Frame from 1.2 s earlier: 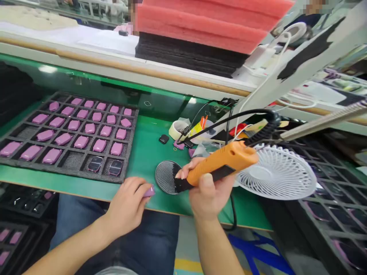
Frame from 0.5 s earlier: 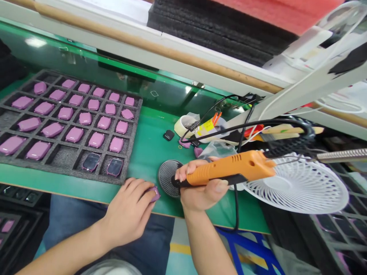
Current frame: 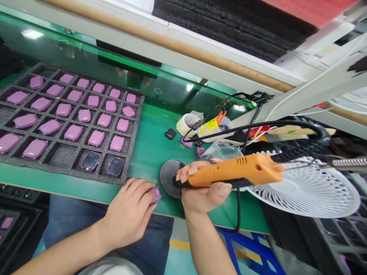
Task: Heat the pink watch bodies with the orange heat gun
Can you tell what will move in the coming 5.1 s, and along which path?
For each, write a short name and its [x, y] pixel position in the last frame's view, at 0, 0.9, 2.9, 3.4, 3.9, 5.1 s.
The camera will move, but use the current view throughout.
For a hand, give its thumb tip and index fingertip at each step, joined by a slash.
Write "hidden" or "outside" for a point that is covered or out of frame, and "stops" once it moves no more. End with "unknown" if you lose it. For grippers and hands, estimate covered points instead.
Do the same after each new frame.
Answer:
orange heat gun: [229, 173] [242, 188] [241, 194] [243, 195] [231, 192] [256, 205]
pink watch body: [155, 195] [164, 201] [161, 204] [154, 198] [152, 194] [152, 196]
left hand: [152, 202]/[159, 195] [155, 203]/[159, 194] [87, 188]/[78, 183] [150, 212]/[157, 201] [155, 203]/[160, 197] [156, 204]/[158, 198]
right hand: [230, 185]/[212, 162] [250, 213]/[217, 171] [250, 218]/[222, 176] [250, 223]/[218, 174] [232, 216]/[206, 175] [270, 234]/[222, 182]

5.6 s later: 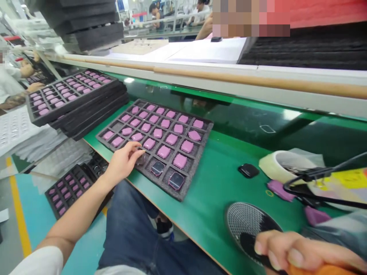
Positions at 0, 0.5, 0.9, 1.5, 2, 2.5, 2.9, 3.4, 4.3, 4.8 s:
pink watch body: [131, 149] [131, 149] [131, 148] [215, 233] [215, 235] [215, 234] [215, 234] [215, 234] [217, 241] [216, 237]
left hand: [142, 150]/[142, 147] [130, 151]/[131, 141] [136, 149]/[130, 138] [212, 245]/[225, 245] [215, 246]/[226, 245] [216, 245]/[223, 246] [216, 247]/[223, 246] [215, 244]/[222, 246] [211, 249]/[223, 246] [219, 257]/[224, 249]

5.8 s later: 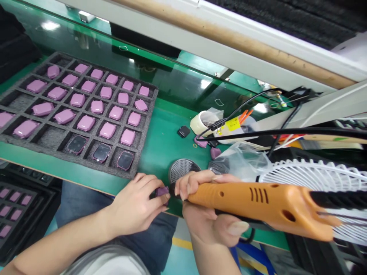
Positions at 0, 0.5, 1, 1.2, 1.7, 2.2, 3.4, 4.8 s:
orange heat gun: [251, 202] [298, 215] [266, 192] [264, 191] [307, 220] [270, 213] [280, 204] [269, 214]
left hand: [165, 205]/[168, 197] [165, 205]/[167, 197] [163, 205]/[166, 192] [157, 203]/[167, 198] [161, 200]/[168, 197] [163, 201]/[165, 198] [161, 201]/[168, 195] [165, 205]/[166, 197]
right hand: [246, 231]/[218, 182] [298, 238]/[246, 183] [275, 212]/[236, 175] [272, 211]/[236, 175] [320, 250]/[254, 189] [281, 247]/[229, 189] [291, 225]/[245, 183] [280, 249]/[228, 190]

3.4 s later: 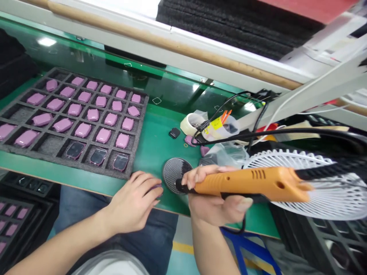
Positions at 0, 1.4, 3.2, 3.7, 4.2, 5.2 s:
orange heat gun: [245, 184] [235, 192] hidden hidden hidden [245, 158]
pink watch body: [157, 188] [157, 190] [62, 142] [56, 143] [49, 144] [49, 144]
pink watch body: [27, 138] [27, 138] hidden hidden hidden [167, 181]
left hand: [156, 199]/[163, 192] [160, 202]/[161, 195] [64, 128]/[68, 133] [71, 132]/[71, 133] [38, 133]/[37, 130] [169, 186]/[169, 187]
right hand: [251, 199]/[221, 172] [242, 217]/[207, 178] unknown

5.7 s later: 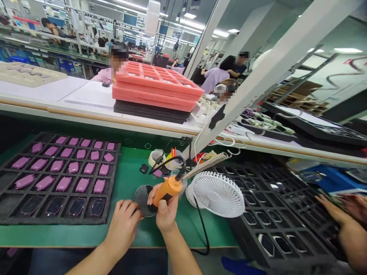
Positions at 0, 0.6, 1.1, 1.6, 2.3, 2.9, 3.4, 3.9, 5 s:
orange heat gun: [168, 191] [169, 195] [168, 195] [166, 195] [165, 197] [159, 198] [157, 199] [151, 202] [166, 196]
pink watch body: [137, 216] [132, 213] [131, 218] [132, 218] [132, 218] [130, 219] [131, 219] [131, 219] [133, 221]
left hand: [139, 214]/[143, 216] [135, 216]/[140, 212] [132, 227]/[135, 220] [132, 226]/[135, 220] [132, 227]/[136, 218] [133, 225]/[136, 221] [133, 225]/[137, 221] [132, 226]/[136, 222] [133, 231]/[137, 223]
right hand: [162, 200]/[162, 189] [167, 201]/[164, 188] [165, 205]/[162, 189] [165, 204]/[159, 190] [164, 207]/[158, 191] [158, 210]/[150, 193] [156, 211]/[148, 194] [146, 218]/[142, 197] [162, 203]/[161, 190]

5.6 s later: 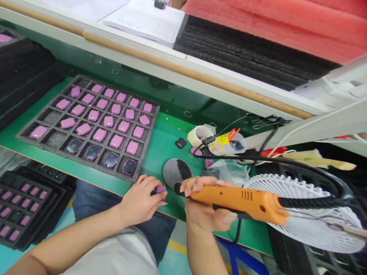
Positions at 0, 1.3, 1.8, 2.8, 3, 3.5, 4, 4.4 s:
orange heat gun: [234, 201] [205, 192] [229, 191] [225, 197] [220, 195] [214, 196] [206, 195] [235, 205]
left hand: [164, 201]/[166, 195] [165, 201]/[166, 195] [161, 199]/[167, 193] [160, 196]/[168, 193] [159, 196]/[168, 194] [159, 196]/[168, 193] [160, 197]/[169, 194] [162, 195]/[164, 186]
right hand: [230, 213]/[217, 182] [200, 208]/[192, 179] [230, 206]/[215, 179] [228, 215]/[209, 183] [219, 211]/[204, 181] [212, 214]/[199, 182] [203, 214]/[191, 180] [225, 222]/[209, 185]

